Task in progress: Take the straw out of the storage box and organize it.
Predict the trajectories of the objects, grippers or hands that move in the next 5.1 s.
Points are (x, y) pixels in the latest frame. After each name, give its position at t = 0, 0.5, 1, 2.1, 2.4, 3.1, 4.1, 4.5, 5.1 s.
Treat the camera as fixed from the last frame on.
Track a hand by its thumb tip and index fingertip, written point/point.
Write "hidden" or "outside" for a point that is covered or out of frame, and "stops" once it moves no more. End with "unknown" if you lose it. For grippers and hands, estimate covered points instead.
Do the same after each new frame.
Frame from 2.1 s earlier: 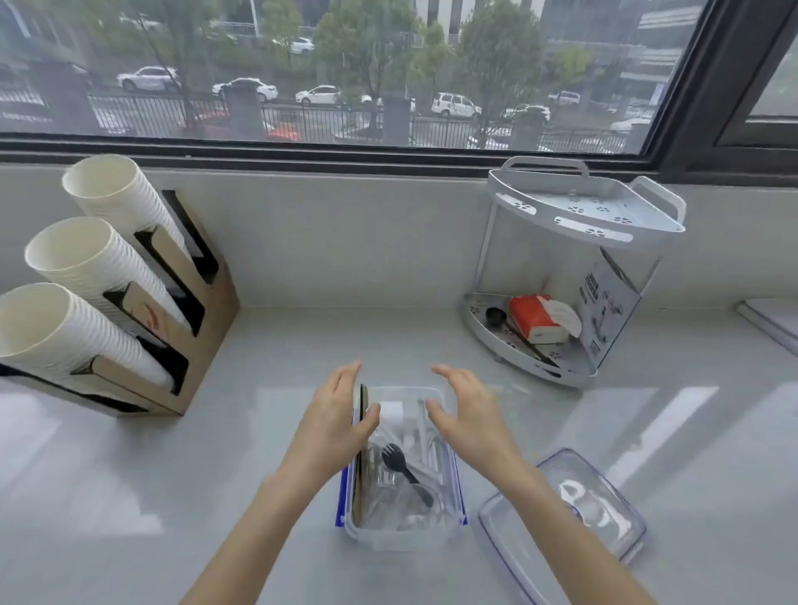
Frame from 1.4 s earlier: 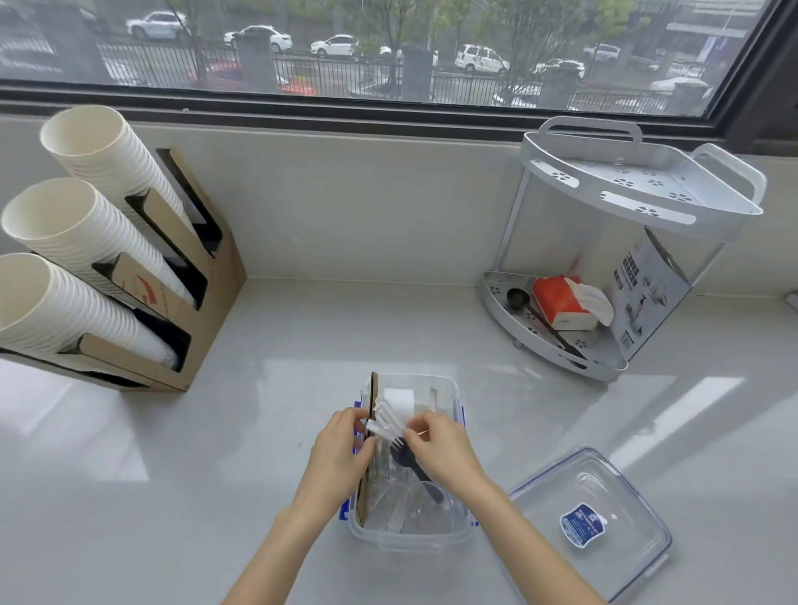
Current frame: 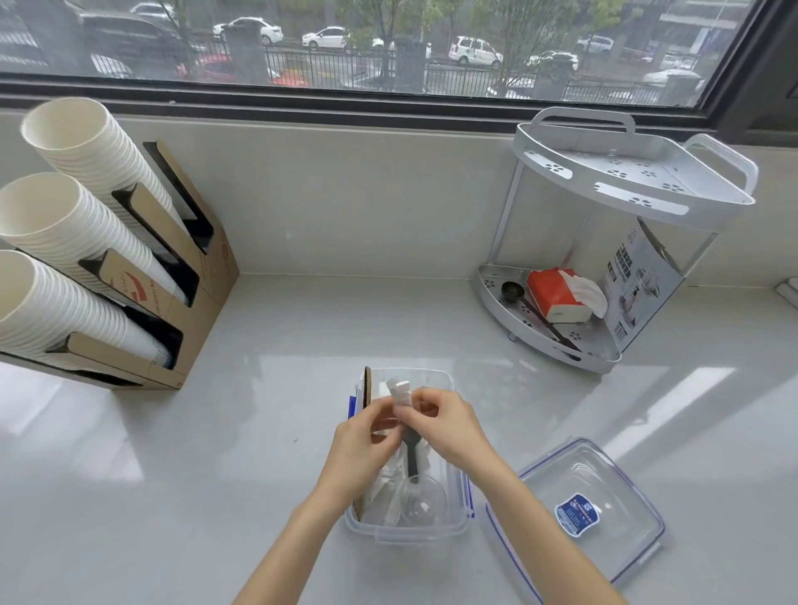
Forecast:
bunch of paper-wrapped straws: (400, 399) (378, 420) (368, 423) (353, 415) (354, 417) (446, 401) (411, 426) (410, 435) (454, 394)
left hand: (400, 420)/(410, 402) (393, 411)/(405, 422) (388, 410)/(395, 434) (366, 399)/(376, 430) (369, 400)/(376, 430) (413, 423)/(411, 424) (396, 448)/(428, 449) (408, 433)/(409, 456) (390, 423)/(404, 413)
right hand: (392, 405)/(394, 411) (402, 398)/(391, 414) (425, 433)/(424, 429) (414, 451)/(435, 425) (412, 449)/(417, 442) (436, 400)/(440, 403) (404, 451)/(403, 435) (396, 449)/(389, 423) (440, 381)/(433, 402)

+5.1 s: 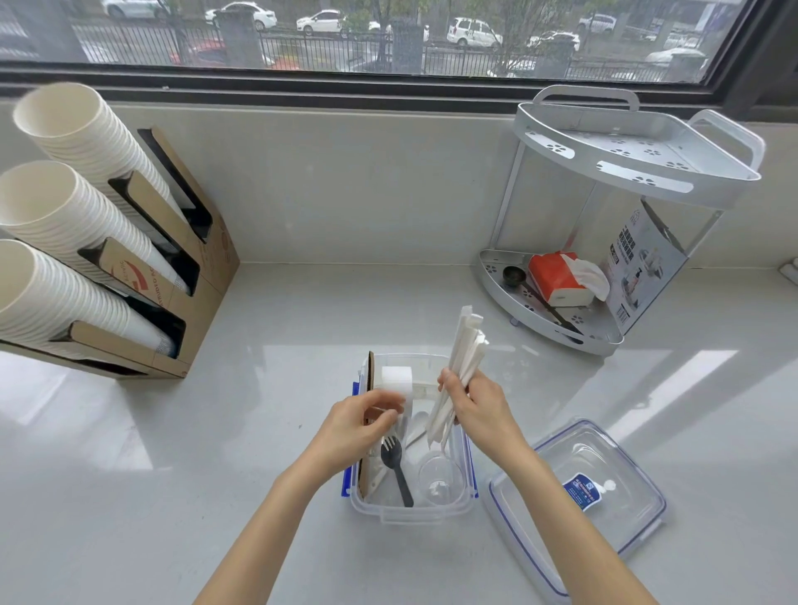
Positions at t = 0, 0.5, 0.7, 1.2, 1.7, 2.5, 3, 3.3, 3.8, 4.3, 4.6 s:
bunch of paper-wrapped straws: (456, 377) (465, 382) (475, 384) (483, 377) (437, 361) (432, 410) (443, 392) (458, 393) (491, 393) (497, 389) (476, 414)
small clear plastic cup: (438, 479) (438, 479) (438, 479) (438, 479) (438, 479) (438, 479) (438, 479) (438, 479) (439, 478) (433, 449) (406, 423)
left hand: (393, 407)/(406, 396) (372, 429)/(392, 434) (361, 417)/(383, 418) (383, 405)/(397, 395) (434, 389)/(416, 335) (432, 384)/(442, 369) (434, 383)/(439, 354) (429, 402)/(433, 385) (442, 449)/(434, 435) (423, 411)/(424, 416) (395, 393)/(395, 394)
right hand: (442, 364)/(435, 385) (461, 362)/(439, 395) (474, 362)/(451, 379) (461, 361)/(461, 381) (421, 370)/(410, 382) (418, 394)/(424, 400) (431, 383)/(431, 387) (447, 371)/(451, 383) (474, 362)/(477, 376) (477, 356)/(476, 369) (455, 378)/(470, 398)

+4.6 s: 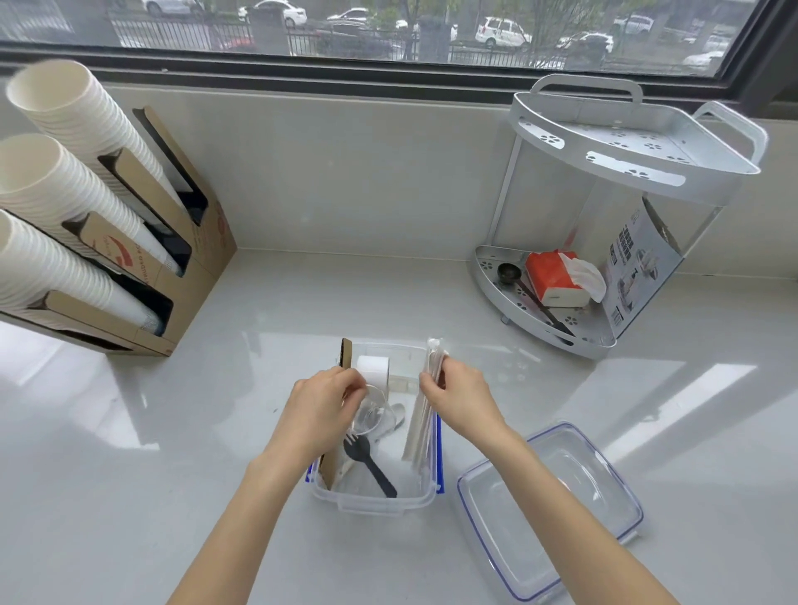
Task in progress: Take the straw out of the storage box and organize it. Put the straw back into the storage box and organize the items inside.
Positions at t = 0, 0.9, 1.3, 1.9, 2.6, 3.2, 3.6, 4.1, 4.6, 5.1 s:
bunch of paper-wrapped straws: (425, 402) (404, 434) (395, 451) stops
small clear plastic cup: (368, 410) (366, 419) (342, 401) (328, 399) (348, 400) (322, 397) (309, 374) (307, 373) (327, 394) (337, 382)
small clear plastic cup: hidden hidden (364, 435) (362, 439) (353, 373) (329, 391) (318, 371) (316, 371) (337, 390) (346, 378)
small clear plastic cup: hidden hidden hidden hidden (372, 449) (372, 449) (364, 442) (379, 370) (324, 352) (339, 371)
left hand: (363, 380)/(365, 382) (357, 392)/(359, 397) (331, 380)/(340, 384) (310, 384)/(332, 377) (325, 390)/(352, 378) (339, 420)/(343, 384) (324, 393)/(318, 369) (324, 388)/(318, 369) (343, 397)/(339, 376) (346, 388)/(348, 372)
right hand: (426, 370)/(438, 390) (406, 402)/(408, 375) (382, 425)/(372, 411) (380, 413)/(363, 425) (367, 377)/(357, 377) (347, 409)/(338, 406) (363, 427)/(371, 406) (389, 360)/(395, 345) (342, 373)/(356, 332) (341, 409)/(360, 348)

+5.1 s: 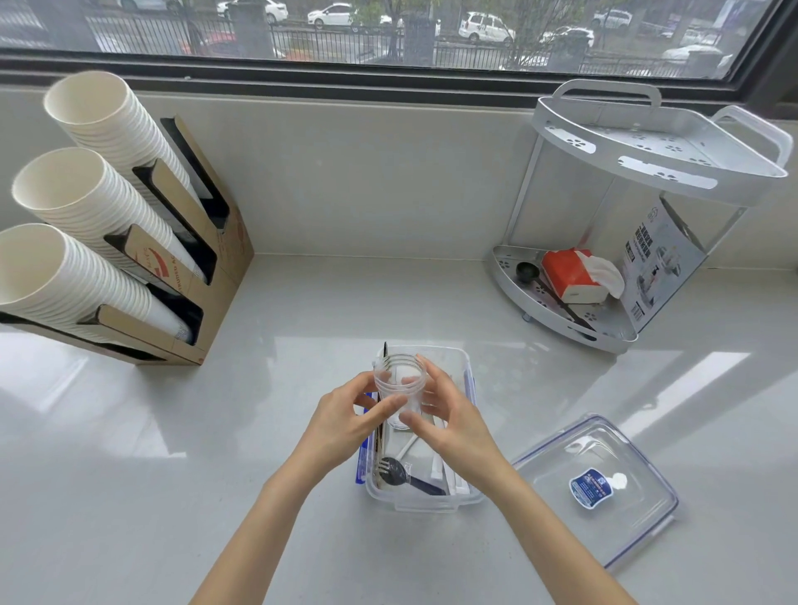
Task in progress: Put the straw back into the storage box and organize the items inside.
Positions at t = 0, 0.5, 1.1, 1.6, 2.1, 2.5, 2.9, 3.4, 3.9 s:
black plastic fork: (408, 478) (408, 478) (408, 478) (408, 478) (408, 478) (408, 478) (412, 480) (440, 443) (446, 444)
small clear plastic cup: (400, 387) (435, 383) (436, 391) (435, 394) (440, 395) (445, 396) (450, 392) (482, 379) (478, 377)
small clear plastic cup: (400, 382) (435, 378) (436, 386) (435, 389) (440, 390) (445, 391) (450, 387) (482, 374) (479, 372)
small clear plastic cup: (400, 375) (436, 371) (437, 379) (436, 382) (441, 384) (445, 384) (451, 382) (484, 369) (481, 367)
brown cardboard sleeves: (380, 424) (382, 413) (386, 390) (389, 413) (390, 423) stops
left hand: (402, 391)/(403, 376) (389, 380)/(380, 360) (370, 373)/(376, 372) (372, 396)/(375, 394) (380, 413)/(383, 377) (404, 415)/(394, 402) (400, 452)/(397, 445) (451, 407)/(441, 377) (450, 420)/(438, 407)
right hand: (397, 412)/(410, 352) (426, 398)/(448, 352) (427, 402)/(448, 358) (427, 406)/(456, 356) (432, 401)/(461, 351) (436, 402)/(463, 354) (442, 401)/(471, 355) (477, 383)/(507, 343) (474, 383)/(501, 343)

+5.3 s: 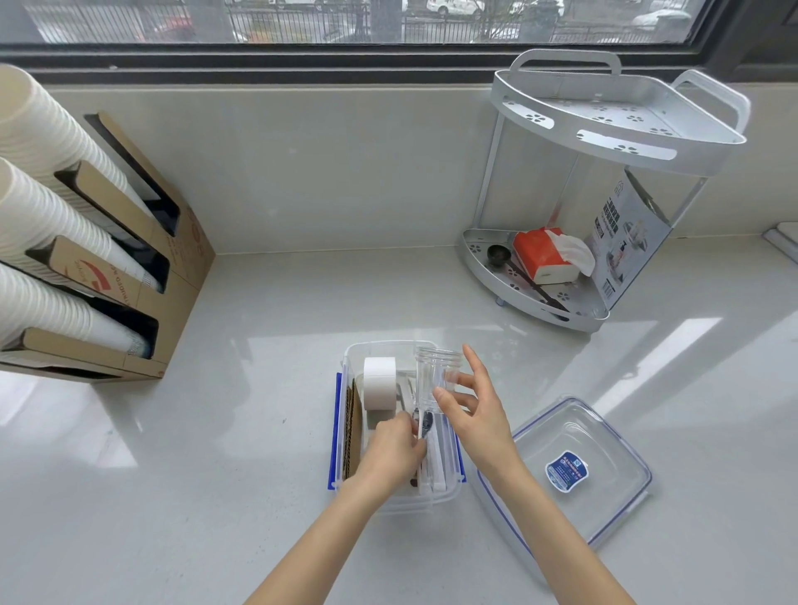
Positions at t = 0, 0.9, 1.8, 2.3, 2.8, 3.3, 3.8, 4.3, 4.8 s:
small clear plastic cup: (438, 380) (389, 427) (382, 464) stops
small clear plastic cup: (438, 375) (388, 422) (382, 459) stops
small clear plastic cup: (438, 371) (388, 416) (383, 454) stops
left hand: (424, 436)/(418, 434) (368, 410)/(376, 390) (371, 409)/(377, 388) (370, 382)/(377, 346) (368, 376)/(371, 349) (362, 386)/(370, 360) (358, 409)/(360, 357) (383, 396)/(380, 355) (513, 442)/(505, 398)
right hand: (433, 386)/(460, 341) (377, 430)/(397, 389) (394, 407)/(400, 392) (388, 384)/(391, 375) (386, 385)/(384, 373) (383, 395)/(374, 387) (382, 397)/(368, 378) (412, 393)/(402, 367) (537, 457)/(562, 415)

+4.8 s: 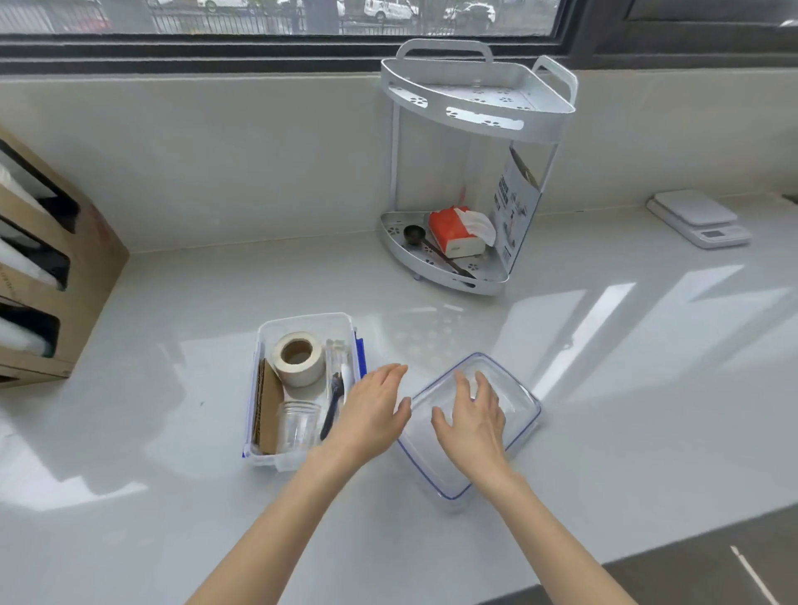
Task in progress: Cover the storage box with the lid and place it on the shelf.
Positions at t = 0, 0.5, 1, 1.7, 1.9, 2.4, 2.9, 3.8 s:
clear box lid with blue trim: (468, 424) (472, 426) (473, 412) (352, 360) (321, 368) (304, 379) stops
left hand: (410, 389)/(406, 353) (434, 439)/(408, 394) (434, 411)/(412, 388) (293, 372)/(290, 361) (264, 392)/(262, 379) (257, 406)/(250, 394) (253, 391)/(254, 377) (254, 391)/(246, 385)
right hand: (437, 402)/(460, 365) (478, 446)/(512, 414) (505, 427)/(510, 394) (392, 365)/(398, 323) (363, 368)/(368, 327) (347, 370)/(350, 337) (350, 371)/(356, 352) (349, 371)/(366, 362)

